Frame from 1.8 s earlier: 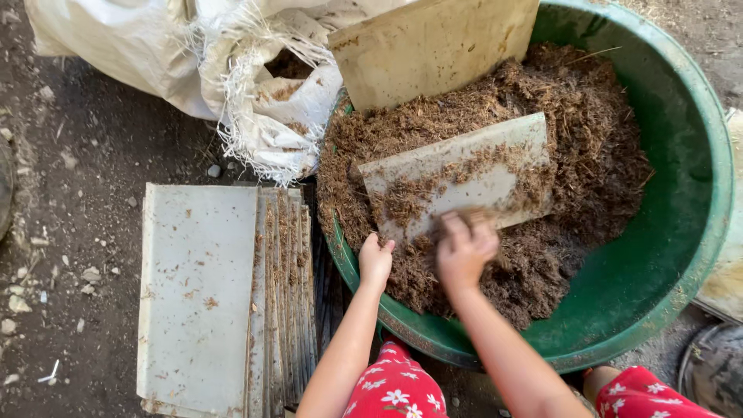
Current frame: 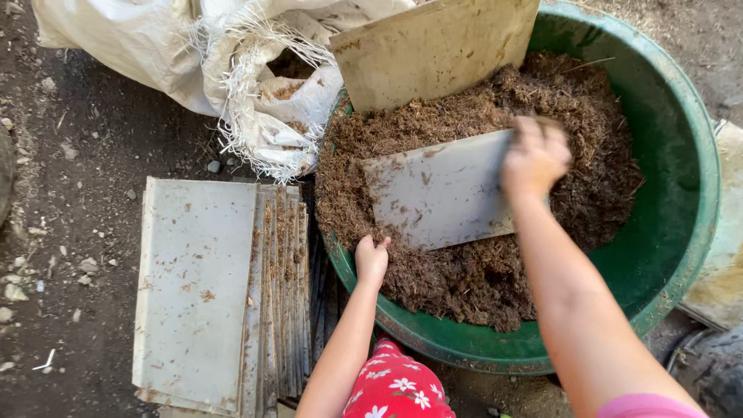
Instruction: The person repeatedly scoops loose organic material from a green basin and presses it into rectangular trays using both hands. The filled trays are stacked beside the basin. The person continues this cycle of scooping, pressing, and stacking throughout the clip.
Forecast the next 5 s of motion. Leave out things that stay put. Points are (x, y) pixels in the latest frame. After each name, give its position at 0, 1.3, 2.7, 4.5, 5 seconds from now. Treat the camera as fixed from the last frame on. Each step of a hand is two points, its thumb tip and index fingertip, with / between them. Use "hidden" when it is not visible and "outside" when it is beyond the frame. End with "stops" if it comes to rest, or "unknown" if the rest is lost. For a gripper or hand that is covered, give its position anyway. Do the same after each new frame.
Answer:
grey rectangular metal sheet: (443, 192) (459, 180) (457, 180) hidden outside
clump of brown fibrous compost: (541, 134) (446, 218) (400, 236) hidden hidden
left hand: (388, 237)/(370, 234) (392, 228)/(387, 222) (361, 212)/(360, 207) unknown
right hand: (516, 143)/(511, 133) (418, 238)/(413, 212) (388, 262)/(382, 237) unknown

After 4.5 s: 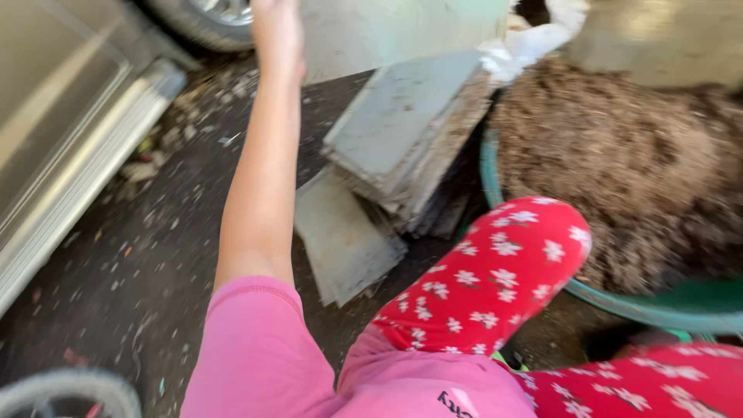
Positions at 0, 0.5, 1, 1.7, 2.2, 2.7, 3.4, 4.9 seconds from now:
grey rectangular metal sheet: hidden (276, 222) (338, 211) stops
grey rectangular metal sheet: (656, 41) (656, 41) (656, 41) (677, 47) (676, 107) (613, 142) (616, 159) (597, 168)
clump of brown fibrous compost: hidden hidden hidden hidden hidden (621, 263) (617, 233) (666, 114)

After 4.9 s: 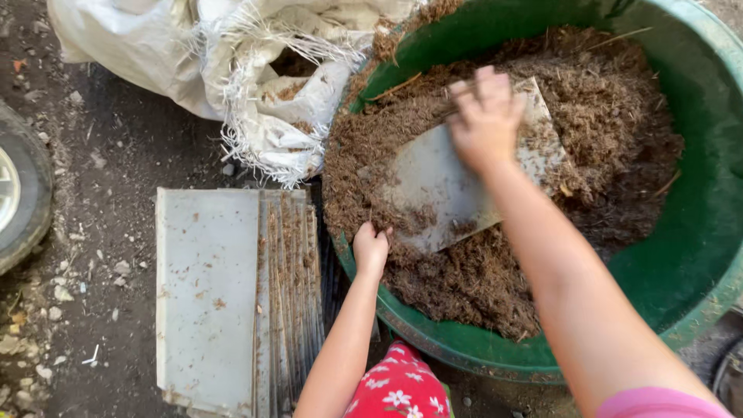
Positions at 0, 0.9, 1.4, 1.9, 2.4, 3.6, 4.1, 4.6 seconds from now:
grey rectangular metal sheet: (459, 174) (466, 170) (476, 159) (483, 166) (489, 189) (518, 199) (517, 201) (481, 203)
clump of brown fibrous compost: (482, 93) (574, 111) (448, 200) (609, 157) (583, 253) (443, 204) (468, 111) (578, 175)
left hand: (384, 232)/(384, 234) (383, 231)/(382, 233) (386, 227)/(382, 231) (392, 226)/(392, 231) (398, 226)/(395, 215) (402, 220)/(400, 220) (404, 224)/(395, 223) (396, 224)/(383, 217)
right hand: (458, 126)/(458, 95) (532, 124)/(547, 94) (428, 219)/(439, 193) (586, 179)/(602, 155) (535, 259)/(576, 250) (413, 234)/(402, 200) (452, 136)/(458, 103) (536, 182)/(563, 157)

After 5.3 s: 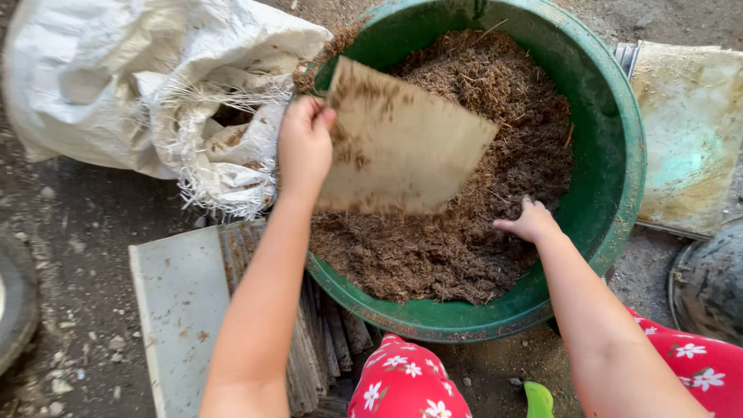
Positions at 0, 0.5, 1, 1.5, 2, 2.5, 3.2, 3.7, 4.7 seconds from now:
grey rectangular metal sheet: (401, 142) (393, 147) (403, 144) (416, 170) (412, 182) (429, 175) (433, 177) (425, 181) (438, 170)
clump of brown fibrous compost: (522, 215) (489, 234) (498, 224) (393, 198) (494, 132) (355, 187) (365, 207) (498, 173) (453, 253)
left hand: (332, 117)/(327, 116) (329, 215)/(337, 204) (361, 216)/(354, 208) (359, 232)/(356, 235) (365, 238)/(360, 244) (365, 232)/(355, 234) (367, 235)/(354, 236) (365, 236)/(359, 245) (376, 223)/(370, 234)
right hand: (491, 226)/(528, 192) (459, 278)/(467, 218) (484, 256)/(485, 217) (366, 231)/(374, 185) (467, 154)/(481, 131) (354, 198)/(338, 179) (368, 210)/(353, 195) (480, 180)/(494, 155) (421, 271)/(468, 234)

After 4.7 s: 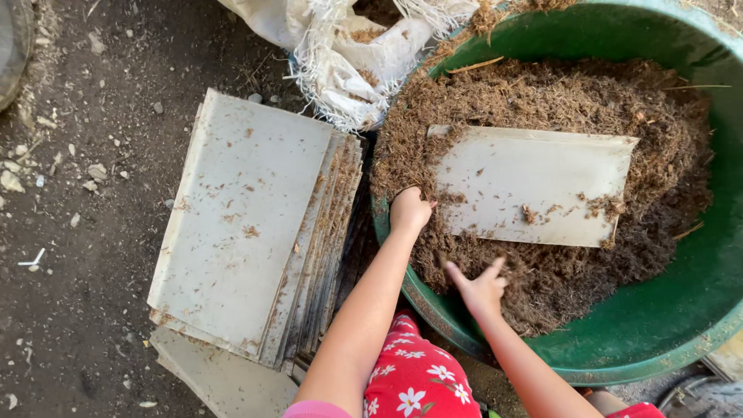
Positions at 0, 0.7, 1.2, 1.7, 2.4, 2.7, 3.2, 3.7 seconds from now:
grey rectangular metal sheet: (528, 186) (534, 180) (538, 190) (516, 185) (516, 187) (507, 182) (501, 185) (510, 119)
clump of brown fibrous compost: (485, 267) (494, 202) (473, 101) (602, 168) (569, 223) (504, 201) (633, 185) hidden
left hand: (433, 200)/(420, 207) (436, 222)/(432, 215) (423, 228)/(419, 219) (422, 233)/(418, 221) (425, 209)/(409, 187) (424, 199)/(413, 188) (422, 187)/(419, 184) (424, 99)/(427, 83)
right hand: (447, 267)/(506, 257) (472, 235)/(499, 195) (445, 139)/(445, 106) (569, 152)/(598, 132) (536, 222)/(557, 200) (486, 206)/(510, 176) (596, 198)/(627, 176) (557, 251)/(566, 220)

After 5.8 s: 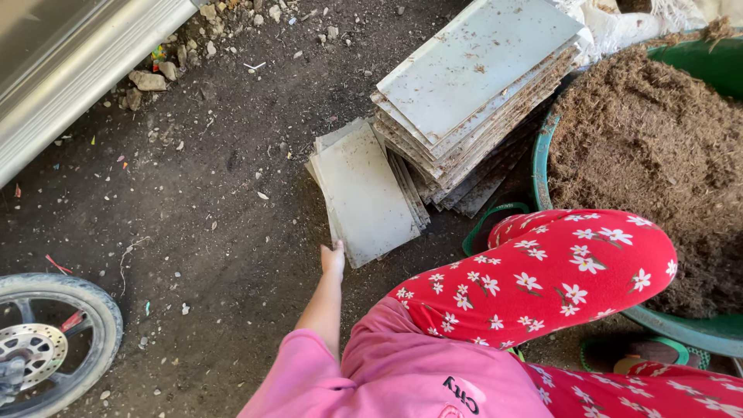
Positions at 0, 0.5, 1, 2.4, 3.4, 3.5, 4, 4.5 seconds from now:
left hand: (344, 231)/(322, 236) (373, 236)/(363, 256) (385, 233)/(385, 240) (539, 200)/(557, 185) (541, 201)/(557, 187) (541, 201)/(557, 187) (538, 199)/(553, 186) (522, 210)/(537, 196)

